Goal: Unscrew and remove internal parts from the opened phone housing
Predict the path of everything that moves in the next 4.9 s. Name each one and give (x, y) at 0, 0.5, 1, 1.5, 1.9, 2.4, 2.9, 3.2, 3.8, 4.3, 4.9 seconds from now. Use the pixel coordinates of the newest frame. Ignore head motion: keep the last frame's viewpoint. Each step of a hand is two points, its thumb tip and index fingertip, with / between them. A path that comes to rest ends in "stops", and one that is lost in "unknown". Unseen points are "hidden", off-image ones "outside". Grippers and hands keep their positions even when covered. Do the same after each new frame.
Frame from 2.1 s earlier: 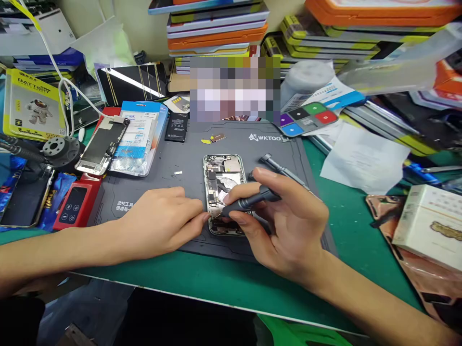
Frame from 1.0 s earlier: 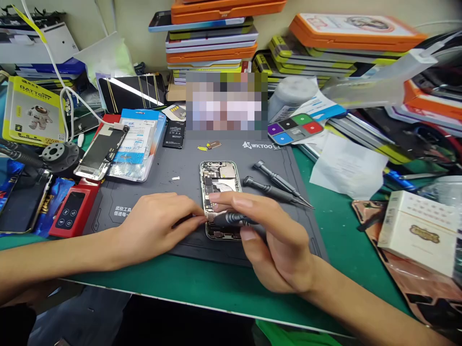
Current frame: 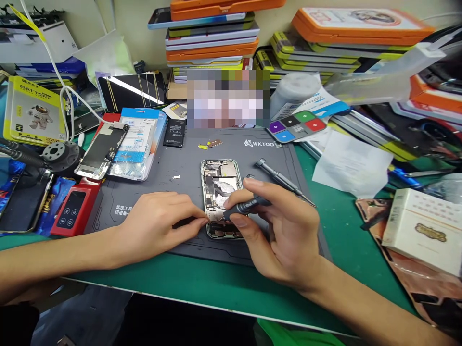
dark grey precision screwdriver: (244, 207) (232, 217) (243, 211) (245, 215) (266, 199) (262, 210) (253, 215) (254, 214) (261, 214) (256, 216) (256, 221)
left hand: (203, 221)/(204, 222) (205, 224)/(203, 223) (207, 226)/(207, 224) (206, 226)/(206, 226) (171, 188)/(164, 189) (153, 184)/(147, 190) (139, 186)/(147, 190) (134, 189)/(148, 190) (149, 193)/(154, 187) (150, 195)/(148, 191) (153, 187)/(148, 190)
right hand: (235, 218)/(251, 182) (235, 225)/(219, 207) (236, 221)/(246, 189) (234, 224)/(263, 194) (247, 210)/(293, 171) (243, 218)/(284, 185) (241, 222)/(272, 191) (240, 223)/(270, 193) (243, 221)/(280, 193) (242, 223)/(272, 196) (242, 228)/(273, 201)

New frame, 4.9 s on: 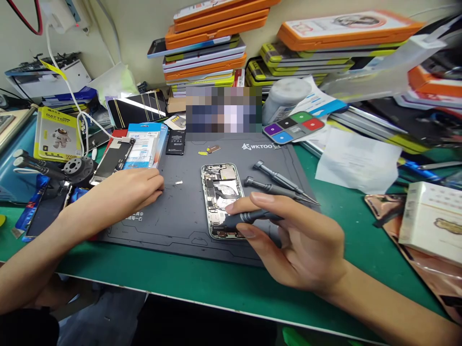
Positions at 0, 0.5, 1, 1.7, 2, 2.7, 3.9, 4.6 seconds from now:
dark grey precision screwdriver: (247, 217) (264, 193) (270, 178) (268, 178) (268, 178) (266, 181) (265, 196) (284, 175)
small silver metal bracket: hidden hidden hidden hidden hidden (220, 231) (162, 187) (160, 184)
left hand: (159, 193)/(155, 196) (178, 193)/(172, 190) (218, 239)/(219, 229) (218, 239)/(220, 224) (214, 237)/(218, 222) (214, 228)/(211, 229) (157, 184)/(156, 185) (226, 244)/(198, 215)
right hand: (240, 227)/(251, 197) (260, 201)/(282, 155) (277, 174)/(289, 135) (273, 175)/(284, 139) (273, 174)/(284, 139) (273, 179)/(283, 142) (260, 174)/(254, 150) (286, 157)/(288, 129)

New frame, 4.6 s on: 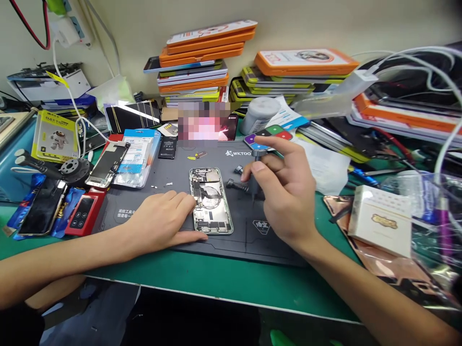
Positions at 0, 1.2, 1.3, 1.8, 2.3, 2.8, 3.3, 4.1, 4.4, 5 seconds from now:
dark grey precision screwdriver: (255, 178) hidden hidden hidden (283, 164) stops
dark grey precision screwdriver: (242, 186) (251, 190) (252, 188) (257, 174) (234, 186) (226, 199) (225, 199) (222, 207) (225, 203) (252, 197)
left hand: (210, 238)/(186, 214) (196, 229)/(210, 221) (196, 229)/(209, 220) (193, 224)/(195, 225) (201, 223)/(200, 210) (200, 223)/(202, 209) (200, 224)/(201, 210) (201, 225)/(202, 211) (201, 224)/(204, 212) (198, 224)/(195, 225)
right hand: (254, 163)/(256, 141) (240, 188)/(242, 188) (244, 184)/(245, 183) (241, 180)/(242, 164) (227, 199)/(239, 160) (221, 208)/(217, 179) (223, 209)/(216, 180) (233, 216)/(216, 188) (217, 211)/(220, 175) (229, 203)/(228, 179)

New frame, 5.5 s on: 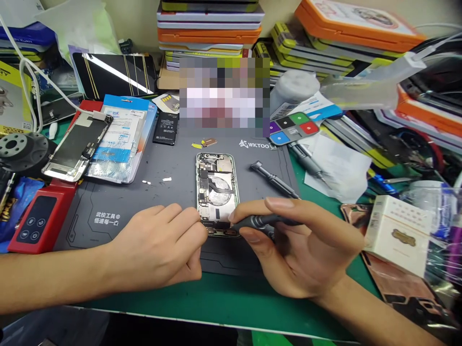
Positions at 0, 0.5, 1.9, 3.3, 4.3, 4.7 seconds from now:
dark grey precision screwdriver: (258, 221) (245, 232) (311, 213) (285, 228) (322, 225) (310, 212)
left hand: (188, 238)/(191, 243) (209, 245)/(189, 248) (203, 241)/(203, 239) (229, 237)/(224, 232) (238, 229)/(231, 220) (238, 229)/(233, 221)
right hand: (245, 230)/(262, 202) (250, 245)/(256, 223) (282, 216)/(296, 190) (263, 231)/(273, 224) (275, 223)/(330, 205) (279, 211)/(324, 181)

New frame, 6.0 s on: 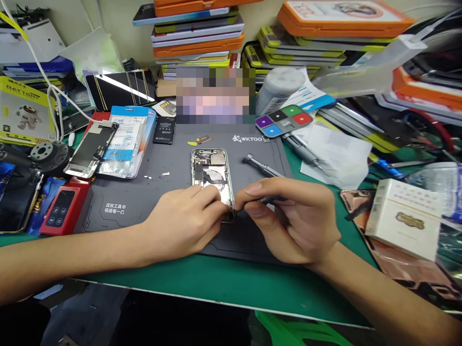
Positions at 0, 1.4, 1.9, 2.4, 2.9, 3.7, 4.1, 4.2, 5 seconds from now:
dark grey precision screwdriver: (260, 200) (259, 204) (257, 212) (251, 207) (273, 192) (291, 167) (267, 158) (265, 161) (227, 200)
black phone speaker module: hidden hidden hidden hidden hidden (223, 213) (225, 218) (224, 221) (126, 196)
left hand: (218, 216)/(218, 212) (217, 211)/(223, 209) (219, 212)/(220, 209) (219, 212)/(225, 205) (232, 220)/(225, 210) (231, 221)/(224, 207) (226, 222)/(227, 217) (218, 221)/(222, 217) (134, 200)/(138, 192)
right hand: (243, 206)/(239, 197) (248, 210)/(243, 195) (239, 215)/(227, 211) (253, 217)/(243, 194) (265, 196)/(281, 164) (288, 167)/(307, 129) (255, 160)/(260, 130) (254, 160)/(258, 130) (218, 210)/(223, 180)

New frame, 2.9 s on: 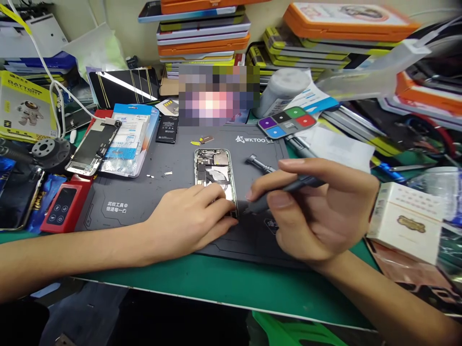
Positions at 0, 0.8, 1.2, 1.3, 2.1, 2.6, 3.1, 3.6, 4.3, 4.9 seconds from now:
dark grey precision screwdriver: (282, 192) (299, 168) (272, 158) (270, 162) (233, 200) (230, 201) (262, 180) (283, 154) (252, 162) (241, 195)
black phone speaker module: hidden (226, 213) (228, 218) (227, 221) (129, 194) (129, 190) stops
left hand: (236, 220)/(228, 210) (234, 221)/(227, 207) (230, 222)/(230, 218) (222, 221)/(226, 217) (137, 198)/(141, 191) (191, 202)/(193, 202) (193, 211)/(208, 201) (192, 214)/(206, 206) (195, 215)/(201, 207) (197, 218)/(204, 208)
right hand: (272, 196)/(292, 163) (295, 167)/(318, 129) (260, 160)/(267, 130) (259, 160)/(264, 129) (222, 210)/(230, 180) (220, 211)/(225, 183) (252, 186)/(275, 148) (282, 141)/(280, 117) (250, 164)/(244, 142) (222, 194)/(215, 186)

